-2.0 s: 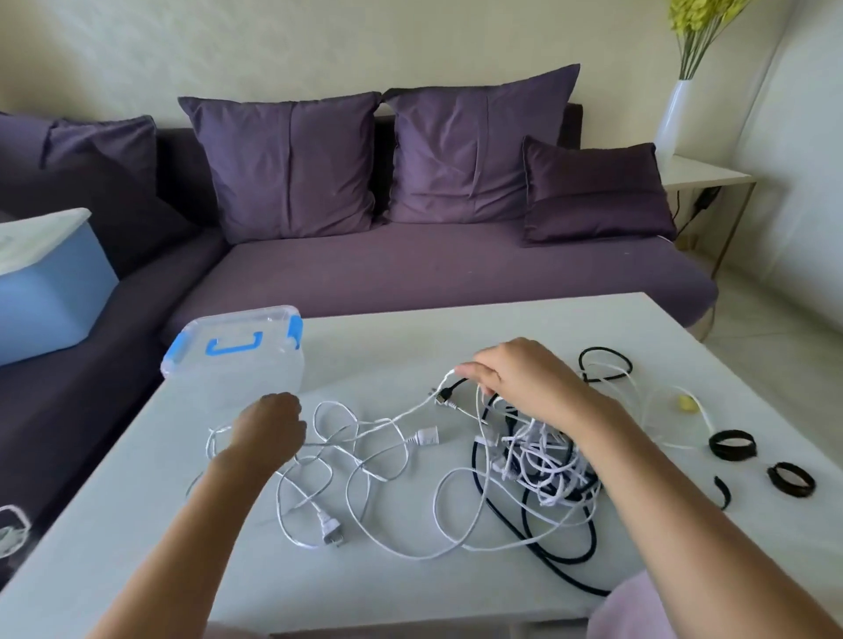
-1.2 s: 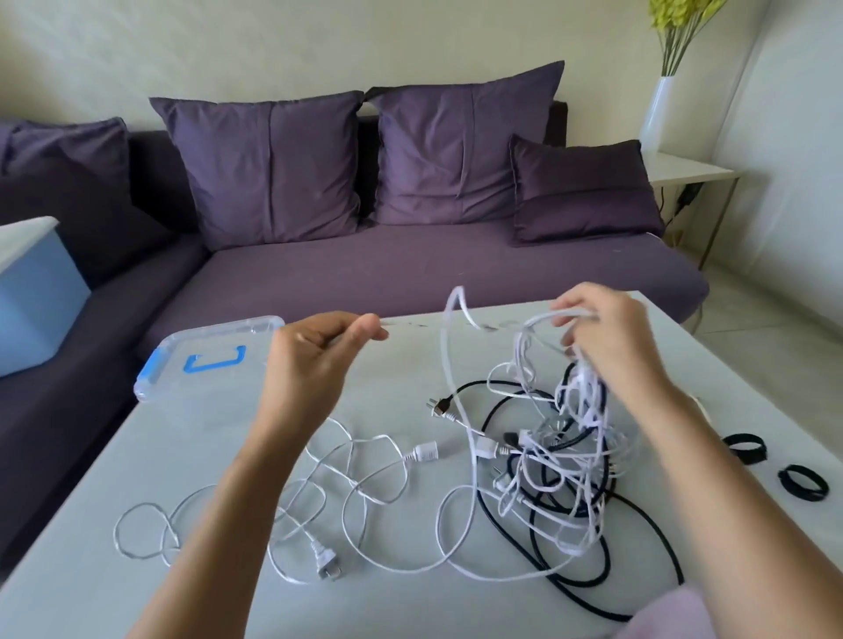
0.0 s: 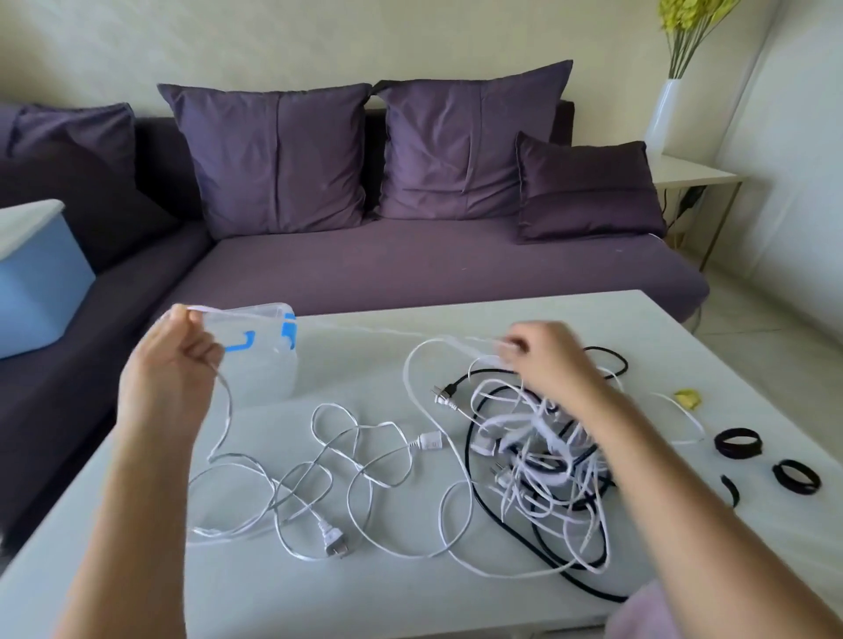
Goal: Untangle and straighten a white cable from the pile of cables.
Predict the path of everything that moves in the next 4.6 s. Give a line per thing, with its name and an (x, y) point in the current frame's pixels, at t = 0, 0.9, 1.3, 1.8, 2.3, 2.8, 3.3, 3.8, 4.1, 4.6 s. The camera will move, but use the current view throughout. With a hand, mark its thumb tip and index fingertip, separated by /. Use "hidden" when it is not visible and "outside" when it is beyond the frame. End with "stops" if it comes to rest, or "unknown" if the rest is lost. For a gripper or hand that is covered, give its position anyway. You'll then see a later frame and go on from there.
long white power cable: (283, 461) (324, 444) (311, 462) (332, 455) (325, 442) (331, 449) (331, 454) (337, 437) (351, 441) (313, 452)
tangle of black and white cables: (543, 455) (554, 454) (559, 451) (546, 476) (553, 449) (535, 485) (544, 490) (554, 438) (548, 449) (558, 430)
left hand: (201, 318)/(214, 332) (270, 299)/(292, 349) (233, 375)/(241, 367) (444, 388)/(428, 415) (266, 293)/(294, 319) (450, 412)/(454, 420) (437, 383)/(429, 420) (290, 320)/(302, 345) (332, 334)/(338, 359) (202, 334)/(205, 342)
right hand: (504, 345)/(512, 355) (591, 304)/(591, 311) (553, 322)/(556, 328) (452, 382)/(470, 391) (550, 331)/(554, 331) (448, 430)/(458, 406) (435, 422)/(463, 434) (598, 332)/(615, 367) (531, 313)/(536, 300) (637, 282)/(629, 291)

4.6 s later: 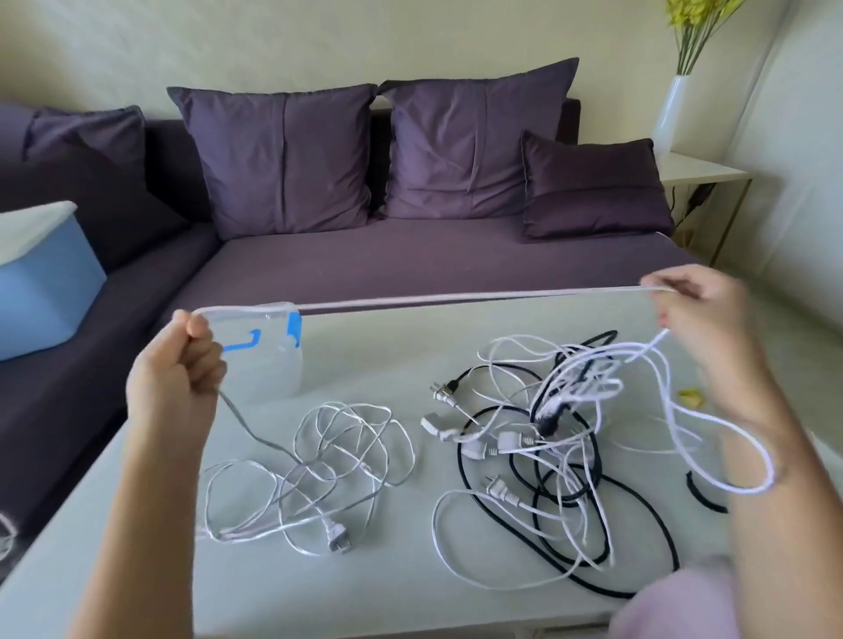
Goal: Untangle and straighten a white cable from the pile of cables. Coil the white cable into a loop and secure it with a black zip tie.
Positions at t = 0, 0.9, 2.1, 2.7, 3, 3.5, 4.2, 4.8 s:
long white power cable: (316, 448) (334, 443) (339, 446) (342, 468) (346, 497) (307, 485) (362, 455) (340, 448)
tangle of black and white cables: (560, 428) (575, 428) (552, 470) (525, 488) stops
left hand: (208, 331)/(211, 339) (306, 315)/(312, 345) (321, 322)/(344, 350) (358, 382)/(381, 409) (352, 429)/(372, 460) (435, 439)/(439, 467) (390, 437)/(359, 468) (333, 417)/(362, 430)
right hand: (639, 280)/(631, 290) (597, 257)/(626, 288) (482, 390)/(491, 390) (426, 413)/(409, 416) (444, 447)/(444, 433) (449, 410)/(421, 432) (388, 436)/(432, 445) (380, 344)/(384, 364)

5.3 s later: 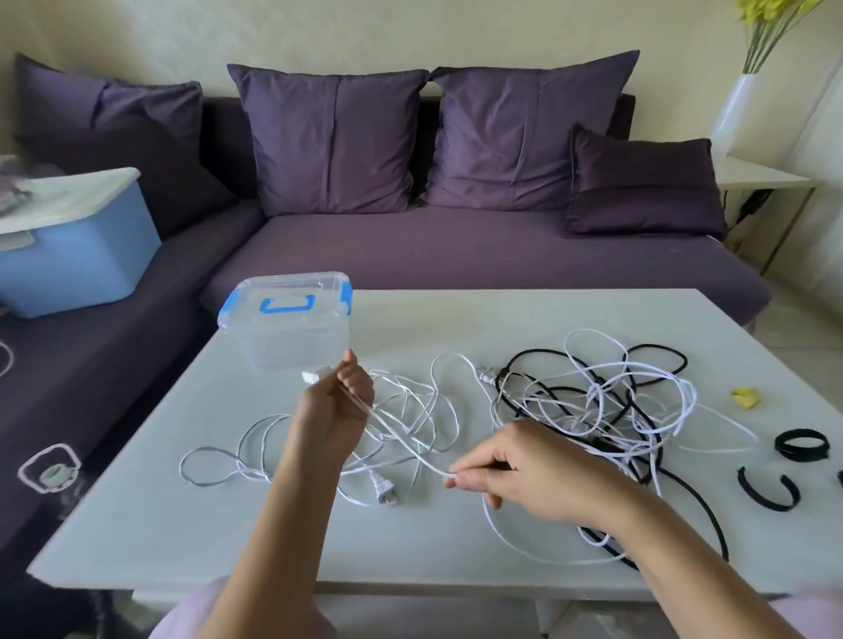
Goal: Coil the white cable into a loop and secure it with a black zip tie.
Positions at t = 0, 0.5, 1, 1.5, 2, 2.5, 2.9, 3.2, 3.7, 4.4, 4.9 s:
long white power cable: (382, 428) (392, 435) (390, 418) (376, 419) (365, 422) (394, 425) (391, 401) (386, 400) (370, 423) (396, 430) (394, 419)
left hand: (371, 370)/(364, 360) (423, 419)/(403, 431) (434, 413)/(459, 442) (380, 378)/(398, 385) (360, 360)/(354, 365) (424, 450)/(416, 482) (413, 392)/(440, 414) (374, 364)/(411, 372) (353, 363)/(368, 365) (414, 408)/(437, 449) (392, 373)/(419, 398)
right hand: (451, 476)/(461, 492) (466, 454)/(459, 452) (461, 349)/(503, 362) (439, 432)/(449, 425) (406, 484)/(414, 480) (447, 398)/(460, 396) (473, 297)/(493, 311) (462, 298)/(470, 323) (418, 493)/(396, 489) (483, 378)/(501, 389) (418, 368)/(425, 389)

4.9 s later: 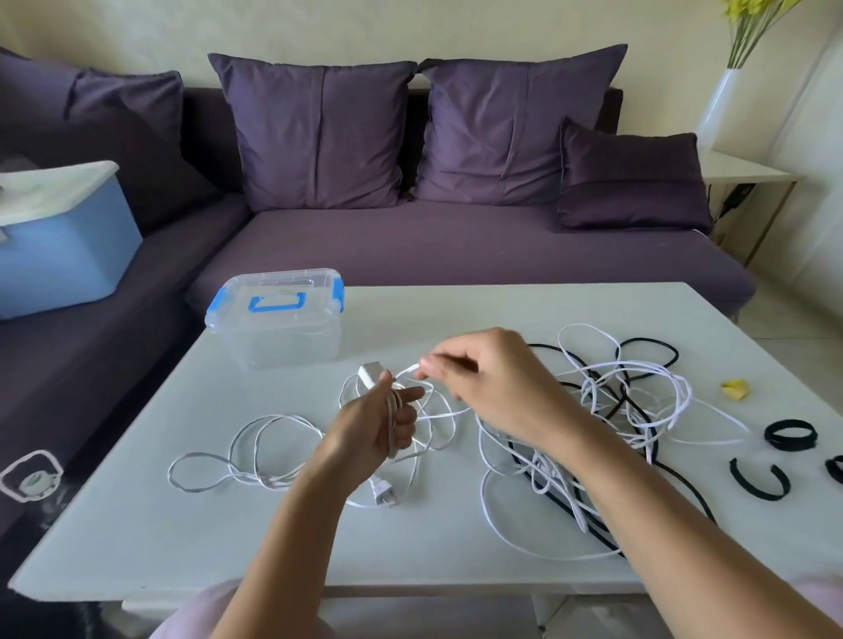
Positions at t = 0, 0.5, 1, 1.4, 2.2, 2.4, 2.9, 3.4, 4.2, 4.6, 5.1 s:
long white power cable: (391, 419) (378, 435) (388, 439) (395, 432) (357, 439) (368, 434) (421, 447) (397, 420) (347, 430) (408, 449) (380, 426)
left hand: (388, 372)/(416, 397) (382, 364)/(390, 381) (400, 418)/(370, 446) (411, 425)/(390, 458) (341, 372)/(329, 383) (372, 372)/(359, 389) (447, 436)/(473, 473) (389, 366)/(414, 404) (350, 394)/(306, 425) (427, 438)/(457, 452) (375, 368)/(408, 375)
right hand: (417, 367)/(424, 388) (421, 508)/(420, 522) (494, 372)/(489, 367) (560, 296)/(536, 293) (429, 498)/(438, 489) (457, 493)/(458, 492) (548, 379)/(536, 367) (473, 389)/(453, 387) (494, 488)/(496, 493) (513, 361)/(495, 376) (386, 502)/(360, 488)

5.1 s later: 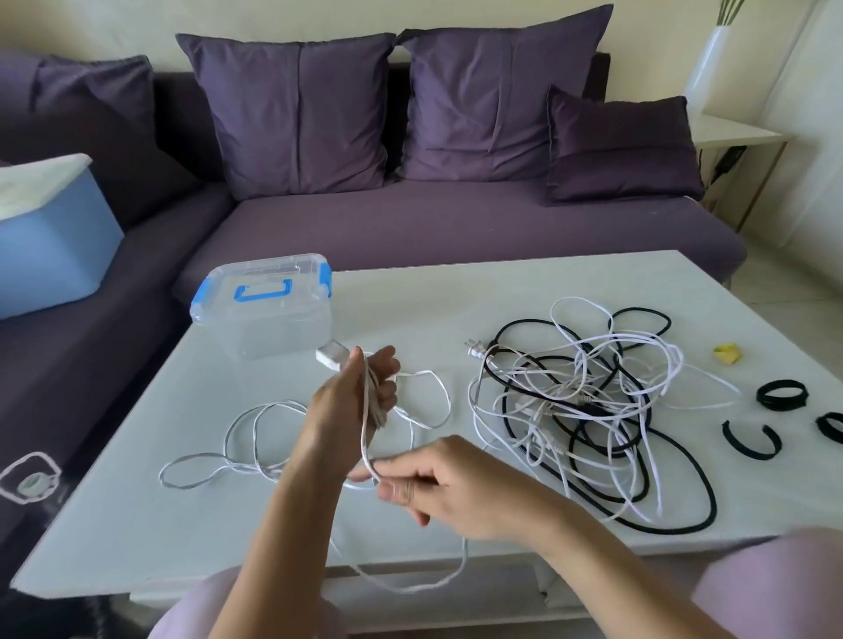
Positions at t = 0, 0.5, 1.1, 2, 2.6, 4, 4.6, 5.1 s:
long white power cable: (371, 408) (383, 424) (414, 436) (354, 455) (380, 424) (405, 443) (381, 411) (363, 414)
left hand: (364, 351)/(398, 356) (400, 410)/(389, 422) (449, 460)/(458, 493) (386, 433)/(339, 445) (408, 436)/(400, 469) (428, 432)/(451, 482) (378, 347)/(419, 384) (365, 362)/(398, 361)
right hand: (380, 483)/(354, 470) (490, 434)/(478, 433) (545, 398)/(526, 412) (425, 474)/(336, 464) (508, 358)/(455, 295) (525, 392)/(509, 384) (427, 425)/(392, 419) (430, 470)/(426, 487)

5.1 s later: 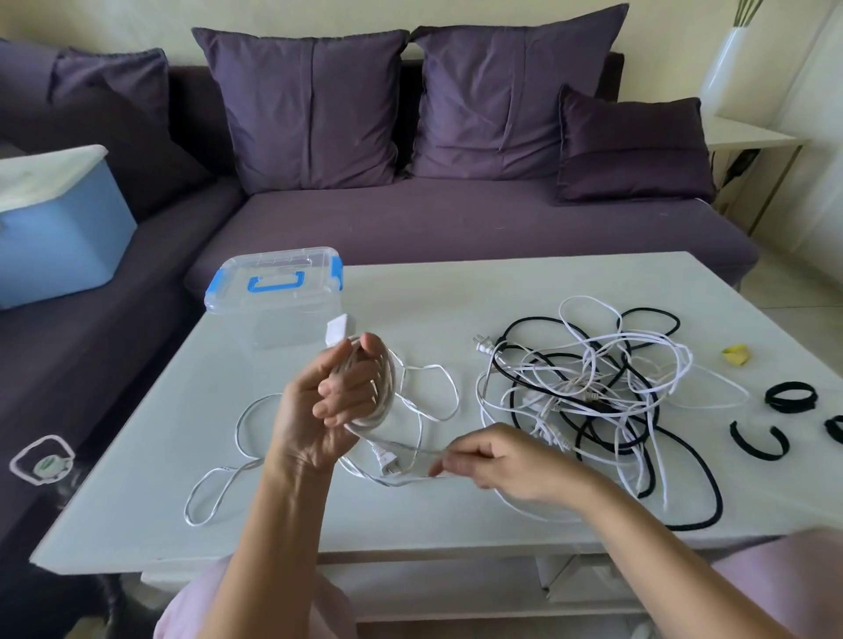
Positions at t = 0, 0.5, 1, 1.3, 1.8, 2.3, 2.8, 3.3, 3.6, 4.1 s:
long white power cable: (375, 402) (409, 424) (414, 411) (402, 412) (428, 450) (454, 456) (425, 429) (378, 402) (366, 407) (425, 456)
left hand: (380, 351)/(412, 351) (435, 410)/(462, 444) (406, 346)/(440, 390) (406, 348)/(430, 353) (457, 415)/(459, 480) (483, 406)/(503, 476) (453, 396)/(443, 443) (376, 338)/(392, 343) (357, 342)/(383, 360) (436, 477)/(434, 517)
right hand: (440, 459)/(435, 476) (556, 326)/(558, 351) (460, 387)/(431, 397) (432, 474)/(406, 466) (543, 429)/(557, 458) (541, 419)/(512, 408) (462, 462)/(431, 420) (458, 491)/(453, 501) (544, 450)/(537, 431) (600, 366)/(599, 385)

